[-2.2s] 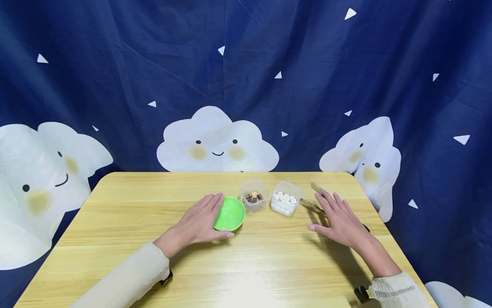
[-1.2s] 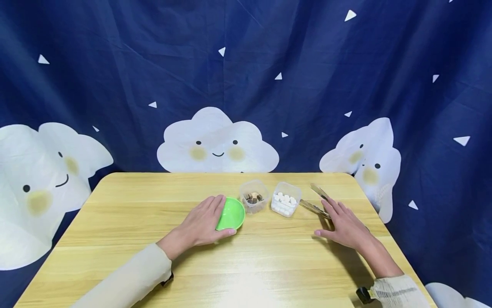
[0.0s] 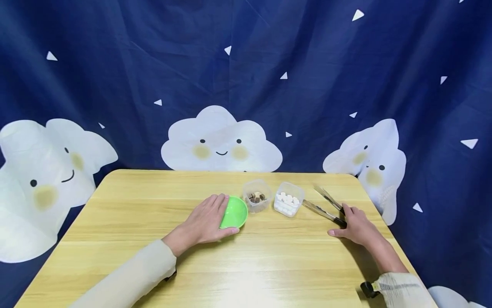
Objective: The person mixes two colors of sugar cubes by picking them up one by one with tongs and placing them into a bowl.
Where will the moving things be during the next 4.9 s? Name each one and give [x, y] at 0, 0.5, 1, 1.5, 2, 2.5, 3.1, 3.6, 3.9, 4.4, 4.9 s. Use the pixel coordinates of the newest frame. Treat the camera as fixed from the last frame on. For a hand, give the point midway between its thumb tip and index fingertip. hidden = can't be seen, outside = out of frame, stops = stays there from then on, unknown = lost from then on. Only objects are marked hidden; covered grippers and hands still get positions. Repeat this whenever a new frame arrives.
metal tongs with black handles: [340, 215] [341, 215] [339, 215] [340, 215] [340, 212] [344, 210] [345, 207] [343, 206] [341, 205] [336, 202] [329, 198]
right hand: [336, 219] [338, 220] [333, 212] [334, 211] [335, 208] [338, 206] [339, 202] [336, 203] [335, 204] [330, 203] [323, 199]

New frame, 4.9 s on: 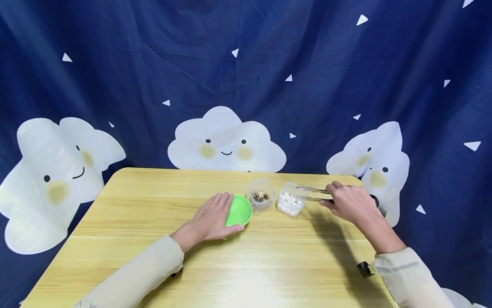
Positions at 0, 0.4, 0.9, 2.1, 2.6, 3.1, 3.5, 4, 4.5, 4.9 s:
metal tongs with black handles: [332, 196] [324, 193] [316, 190] [320, 192] [326, 194] [328, 197] [311, 196] [283, 203] stops
white sugar cube: hidden hidden hidden hidden [291, 193] [290, 189] [271, 190] [245, 202] [243, 204] [233, 216]
right hand: [326, 199] [322, 198] [316, 192] [318, 196] [324, 199] [323, 200] [306, 200] [279, 207] stops

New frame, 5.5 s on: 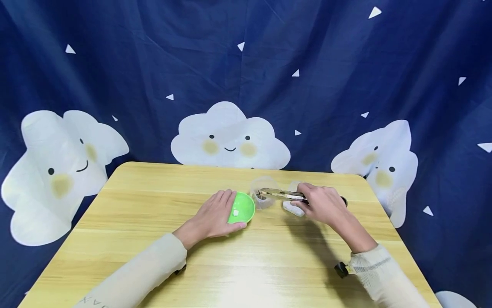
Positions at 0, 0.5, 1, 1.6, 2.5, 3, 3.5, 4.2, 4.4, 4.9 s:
metal tongs with black handles: [302, 197] [328, 195] [335, 191] [324, 180] [314, 184] [329, 185] [338, 192] [339, 200] [337, 201] [322, 203]
white sugar cube: hidden hidden hidden hidden hidden hidden [302, 195] [301, 188] [299, 188] [283, 190]
right hand: [297, 202] [321, 198] [332, 194] [322, 175] [313, 181] [325, 183] [332, 196] [330, 203] [329, 205] [314, 203]

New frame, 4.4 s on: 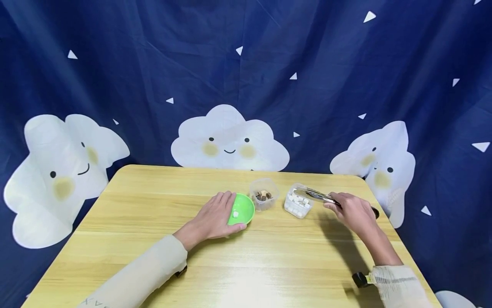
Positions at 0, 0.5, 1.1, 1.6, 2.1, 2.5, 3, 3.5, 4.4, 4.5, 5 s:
metal tongs with black handles: [335, 202] [320, 203] [293, 206] [287, 211] [287, 210] [287, 209] [290, 209] [305, 206] [323, 201] [326, 202] [331, 200]
white sugar cube: [298, 189] [282, 191] [256, 196] [249, 203] [233, 212] stops
right hand: [328, 206] [313, 203] [288, 206] [280, 211] [280, 211] [279, 211] [283, 209] [297, 204] [314, 198] [316, 198] [323, 199]

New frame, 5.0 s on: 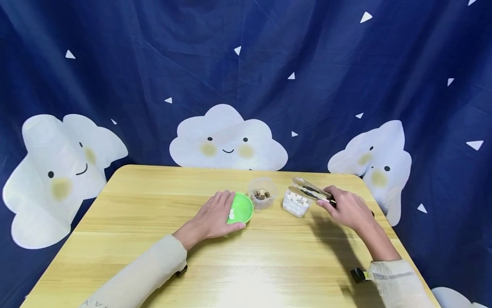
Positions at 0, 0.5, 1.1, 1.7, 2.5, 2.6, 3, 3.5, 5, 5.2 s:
metal tongs with black handles: [329, 198] [334, 198] [328, 195] [325, 194] [320, 193] stops

